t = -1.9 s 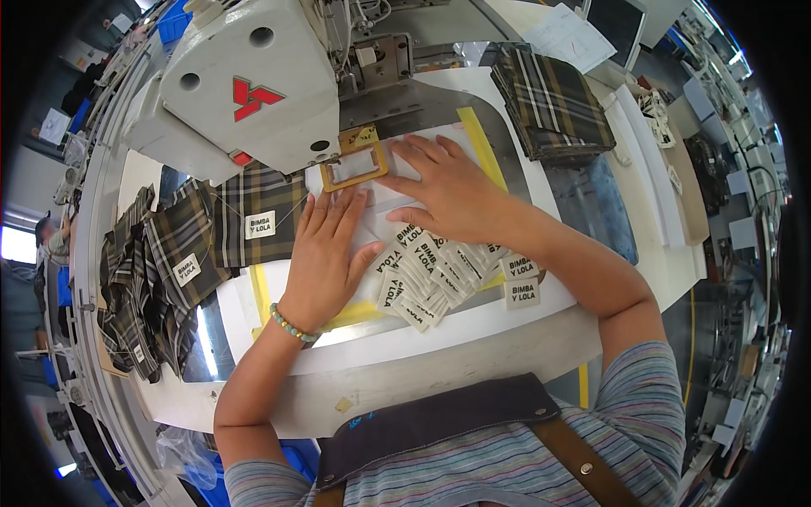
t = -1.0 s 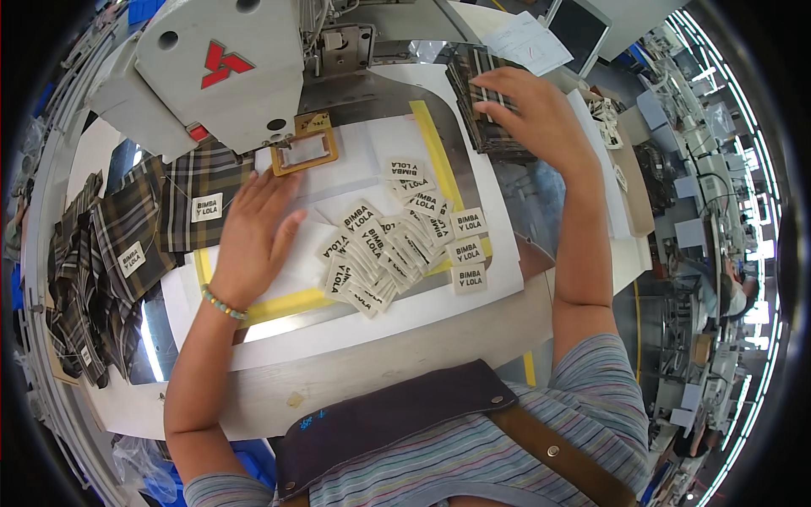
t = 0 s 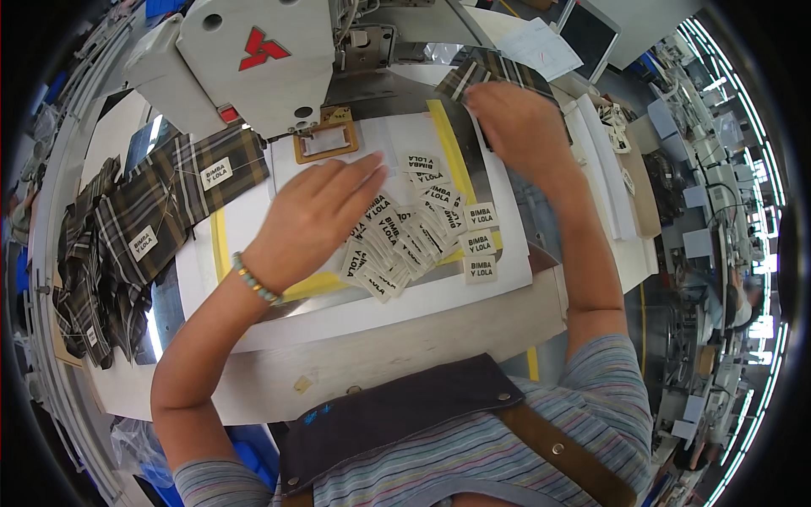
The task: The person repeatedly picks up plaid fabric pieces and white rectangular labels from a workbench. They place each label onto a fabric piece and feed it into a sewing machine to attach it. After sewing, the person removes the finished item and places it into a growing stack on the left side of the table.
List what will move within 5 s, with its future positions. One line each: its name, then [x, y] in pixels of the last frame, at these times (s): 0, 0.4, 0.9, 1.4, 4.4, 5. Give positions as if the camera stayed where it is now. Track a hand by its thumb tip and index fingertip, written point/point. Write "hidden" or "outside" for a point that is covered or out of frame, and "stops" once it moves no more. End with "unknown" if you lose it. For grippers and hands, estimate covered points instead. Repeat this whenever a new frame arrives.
plaid fabric piece: [488, 79] [446, 122] [336, 146] [331, 152] stops
white BIMBA Y LOLA label: hidden hidden hidden hidden [408, 144] [350, 139]
left hand: [353, 199]/[372, 172] [387, 171]/[394, 159] [290, 198]/[298, 179] [283, 226]/[292, 189] unknown
right hand: [482, 116]/[477, 107] [465, 168]/[457, 159] [398, 158]/[384, 148] [404, 172]/[387, 159] [420, 138]/[414, 132] [354, 131]/[351, 129]

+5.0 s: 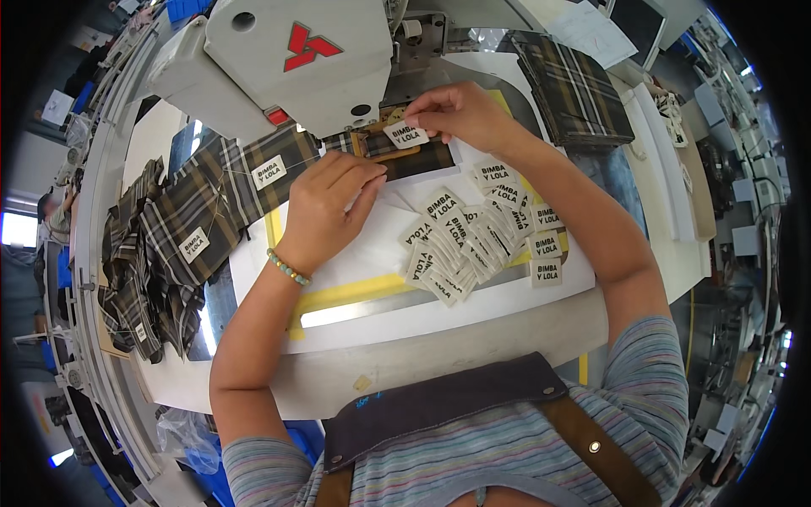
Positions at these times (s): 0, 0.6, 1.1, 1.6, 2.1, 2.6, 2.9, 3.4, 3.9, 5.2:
plaid fabric piece: [390, 147] [389, 149] [392, 148] [385, 154] [380, 161] [377, 162] [374, 162] stops
white BIMBA Y LOLA label: [405, 133] [387, 143] [387, 141] [384, 142] [375, 146] [372, 146] [372, 145] stops
left hand: [376, 182]/[379, 175] [377, 193]/[377, 173] [375, 193]/[377, 152] [373, 195]/[373, 151] [359, 189]/[352, 162] [359, 188]/[350, 157] [358, 189]/[350, 159] [360, 189]/[350, 161] [359, 186]/[350, 160] [344, 185]/[348, 155]
right hand: [410, 125]/[405, 122] [392, 130]/[395, 125] [412, 124]/[397, 122] [422, 144]/[415, 145] [404, 152]/[384, 154] [408, 160]/[378, 157] [409, 164]/[379, 160] [409, 166]/[379, 160] [408, 163]/[381, 158] [402, 154]/[380, 153]

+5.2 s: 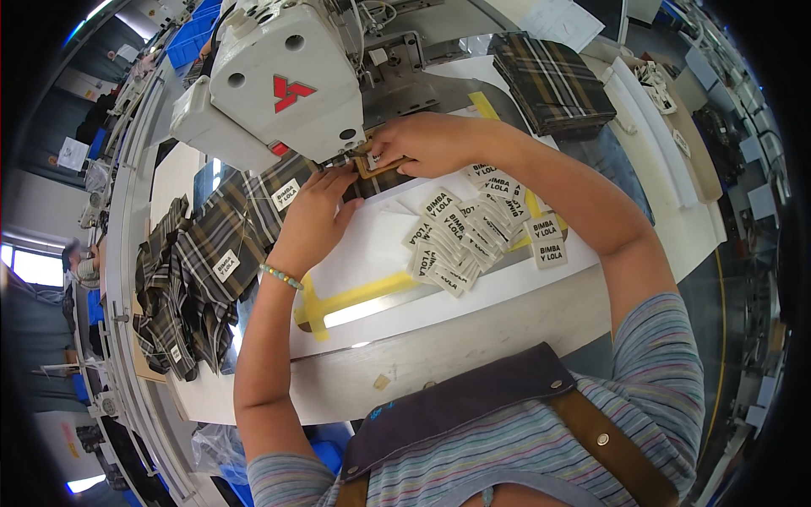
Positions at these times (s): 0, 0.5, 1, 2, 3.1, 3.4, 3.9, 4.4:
plaid fabric piece with label: [280, 190] [280, 190] [280, 190] [280, 190] [246, 202] [231, 213] stops
plaid fabric piece: [375, 174] [372, 164] [377, 161] [366, 170] [355, 165] [356, 162] [353, 164] [268, 209]
white BIMBA Y LOLA label: [376, 158] [380, 151] [381, 149] [363, 166] [357, 159] [357, 159] [375, 156] [261, 223]
left hand: [354, 202]/[354, 175] [327, 208]/[334, 182] [348, 216]/[356, 191] [360, 205]/[364, 173] [322, 205]/[315, 175] [328, 202]/[318, 170] [330, 186]/[321, 179] [232, 257]/[230, 248]
right hand: [401, 168]/[382, 170] [409, 153]/[386, 146] [424, 146]/[398, 143] [425, 140]/[411, 136] [414, 165]/[405, 148] [416, 168]/[410, 146] [423, 169]/[425, 159] [411, 189]/[405, 176]

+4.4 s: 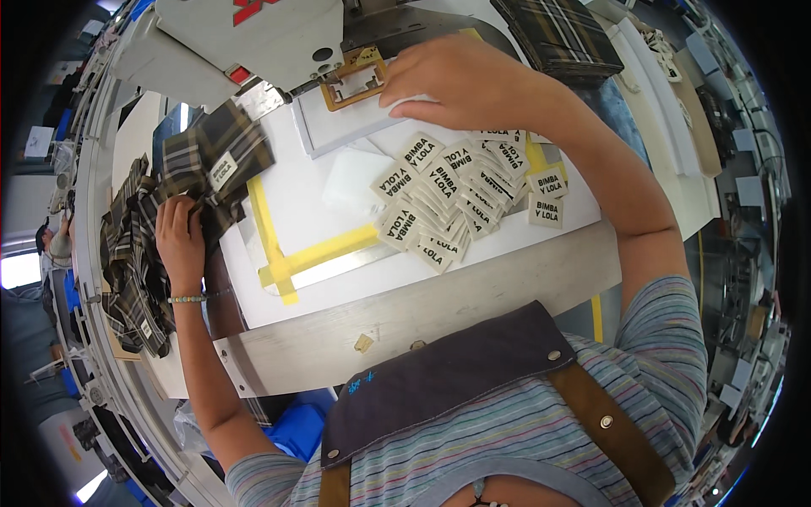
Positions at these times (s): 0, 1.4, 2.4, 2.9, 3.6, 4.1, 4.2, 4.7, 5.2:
plaid fabric piece: [561, 33] [551, 22] [447, 25] [431, 29] stops
translucent white backing sheet: hidden hidden hidden [346, 140] [355, 116] [422, 103] stops
stack of white backing sheets: [352, 181] [352, 181] [352, 181] [352, 181] [352, 181] [352, 181] [352, 181] [370, 190] [371, 185]
white BIMBA Y LOLA label: hidden [403, 173] [407, 168] [407, 168] [407, 168] [407, 168] [407, 168] [376, 161] [366, 159]
left hand: [194, 213]/[190, 202] [407, 185]/[417, 161] [332, 121]/[338, 109] [330, 112]/[335, 107] [348, 119]/[347, 121] [361, 176]/[360, 136] [377, 211]/[377, 144] [380, 220]/[353, 179] [368, 186]/[349, 156]
right hand: [397, 119]/[389, 106] [559, 31]/[564, 30] [439, 80]/[442, 73] [363, 174]/[366, 162] [377, 120]/[381, 121] [429, 86]/[422, 81] [433, 84]/[428, 80] stops

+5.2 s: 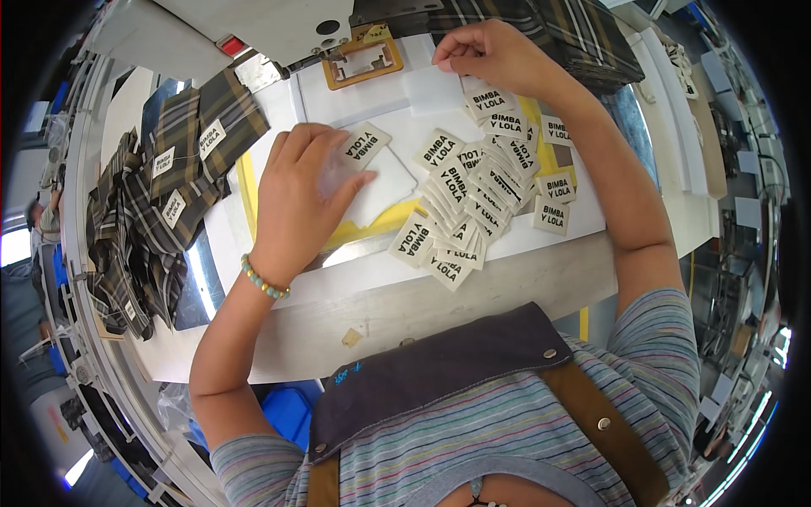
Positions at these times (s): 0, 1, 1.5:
translucent white backing sheet: [432, 90] [421, 72] [373, 68]
left hand: [363, 174]/[344, 141] [392, 192]/[400, 133] [399, 169]/[379, 104]
right hand: [444, 67]/[441, 65] [432, 53]/[428, 53] [420, 48]/[413, 44]

